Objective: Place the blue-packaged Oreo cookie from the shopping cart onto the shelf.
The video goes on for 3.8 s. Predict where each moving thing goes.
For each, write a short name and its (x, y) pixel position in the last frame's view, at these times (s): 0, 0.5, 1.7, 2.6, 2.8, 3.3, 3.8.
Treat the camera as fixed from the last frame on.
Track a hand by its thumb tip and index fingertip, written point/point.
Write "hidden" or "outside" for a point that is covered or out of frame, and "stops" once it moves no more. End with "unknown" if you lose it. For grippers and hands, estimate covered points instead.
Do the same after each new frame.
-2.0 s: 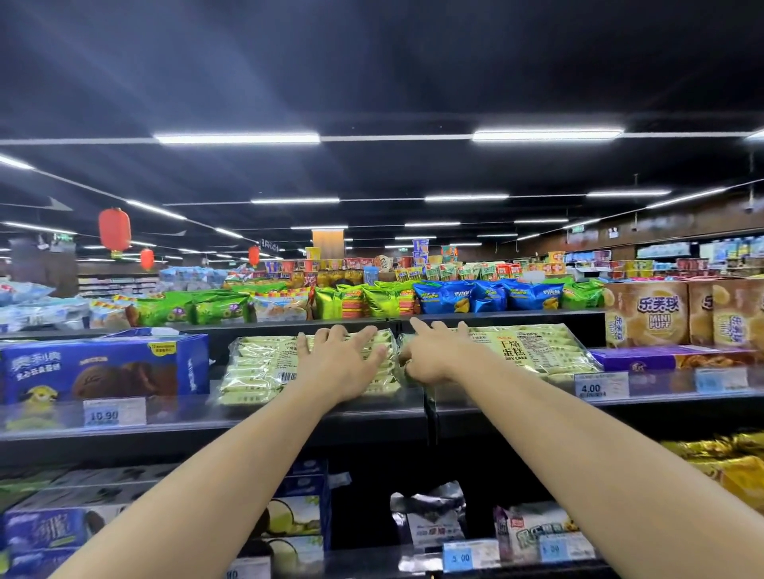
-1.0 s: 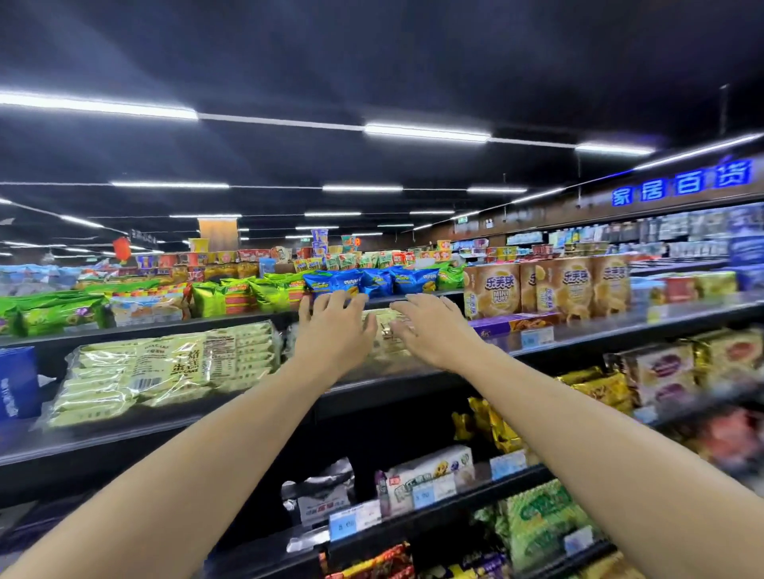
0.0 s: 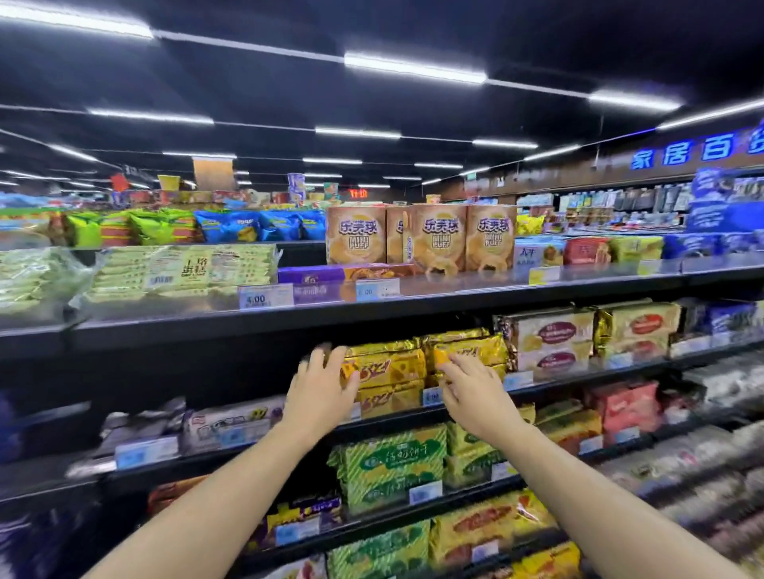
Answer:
left hand: (356, 375)/(341, 351) (385, 378)/(356, 338) (416, 368)/(382, 341) (464, 382)/(444, 359) (472, 403)/(455, 379) (441, 495)/(424, 465) (391, 506)/(365, 484)
right hand: (442, 383)/(436, 367) (447, 367)/(449, 352) (444, 359)/(437, 334) (498, 371)/(486, 348) (513, 391)/(499, 368) (489, 489)/(474, 464) (446, 500)/(437, 468)

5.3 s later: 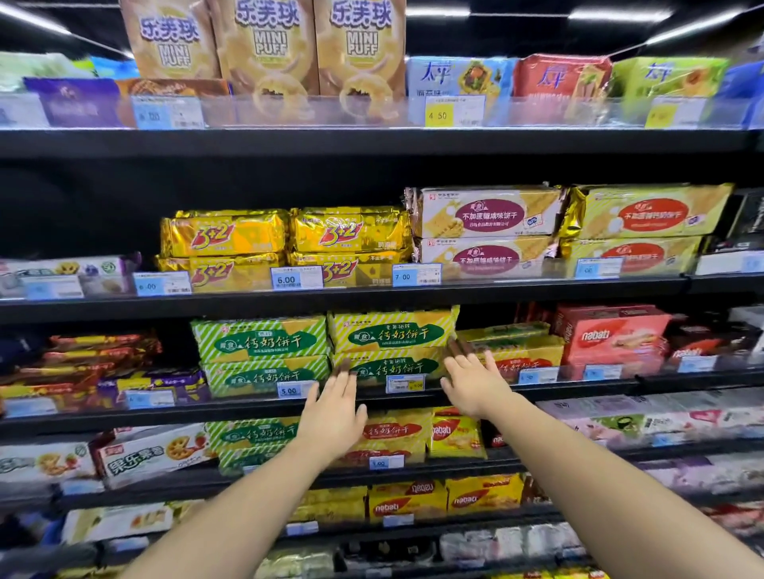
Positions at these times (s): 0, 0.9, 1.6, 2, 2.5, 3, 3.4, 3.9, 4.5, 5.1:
left hand: (364, 402)/(351, 370) (345, 471)/(341, 436) (347, 469)/(331, 444) (333, 477)/(319, 443) (254, 472)/(230, 446) (257, 496)/(244, 463) (314, 481)/(319, 457) (425, 388)/(425, 369) (509, 249)/(504, 234) (593, 271)/(608, 229)
right hand: (442, 375)/(445, 359) (434, 453)/(421, 422) (432, 455)/(435, 440) (420, 463)/(429, 452) (326, 487)/(321, 447) (326, 506)/(323, 466) (366, 475)/(367, 444) (478, 392)/(481, 371) (584, 248)/(583, 228) (655, 265)/(674, 222)

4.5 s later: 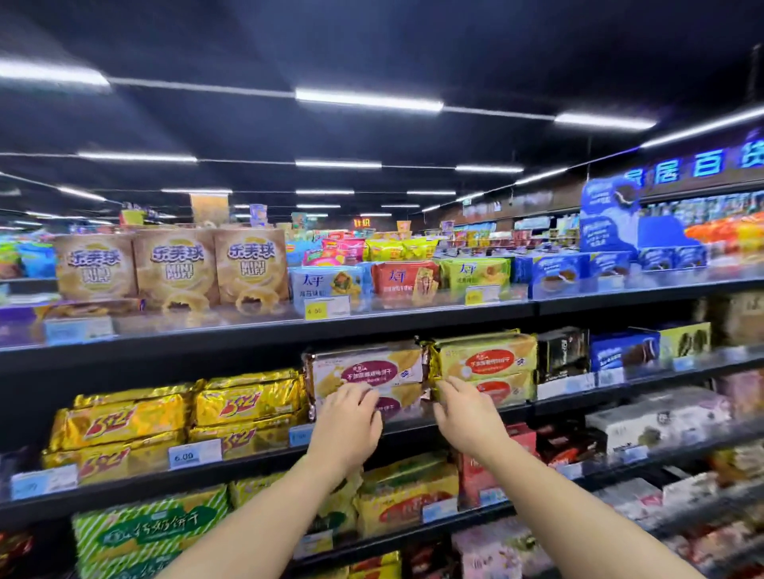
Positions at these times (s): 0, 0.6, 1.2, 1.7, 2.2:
left hand: (379, 411)/(378, 394) (454, 413)/(460, 377) (457, 421)/(448, 386) (439, 375)/(444, 339) (360, 273)/(357, 261)
right hand: (436, 401)/(438, 382) (499, 402)/(507, 364) (497, 407)/(504, 373) (495, 354)/(488, 334) (468, 273)/(450, 256)

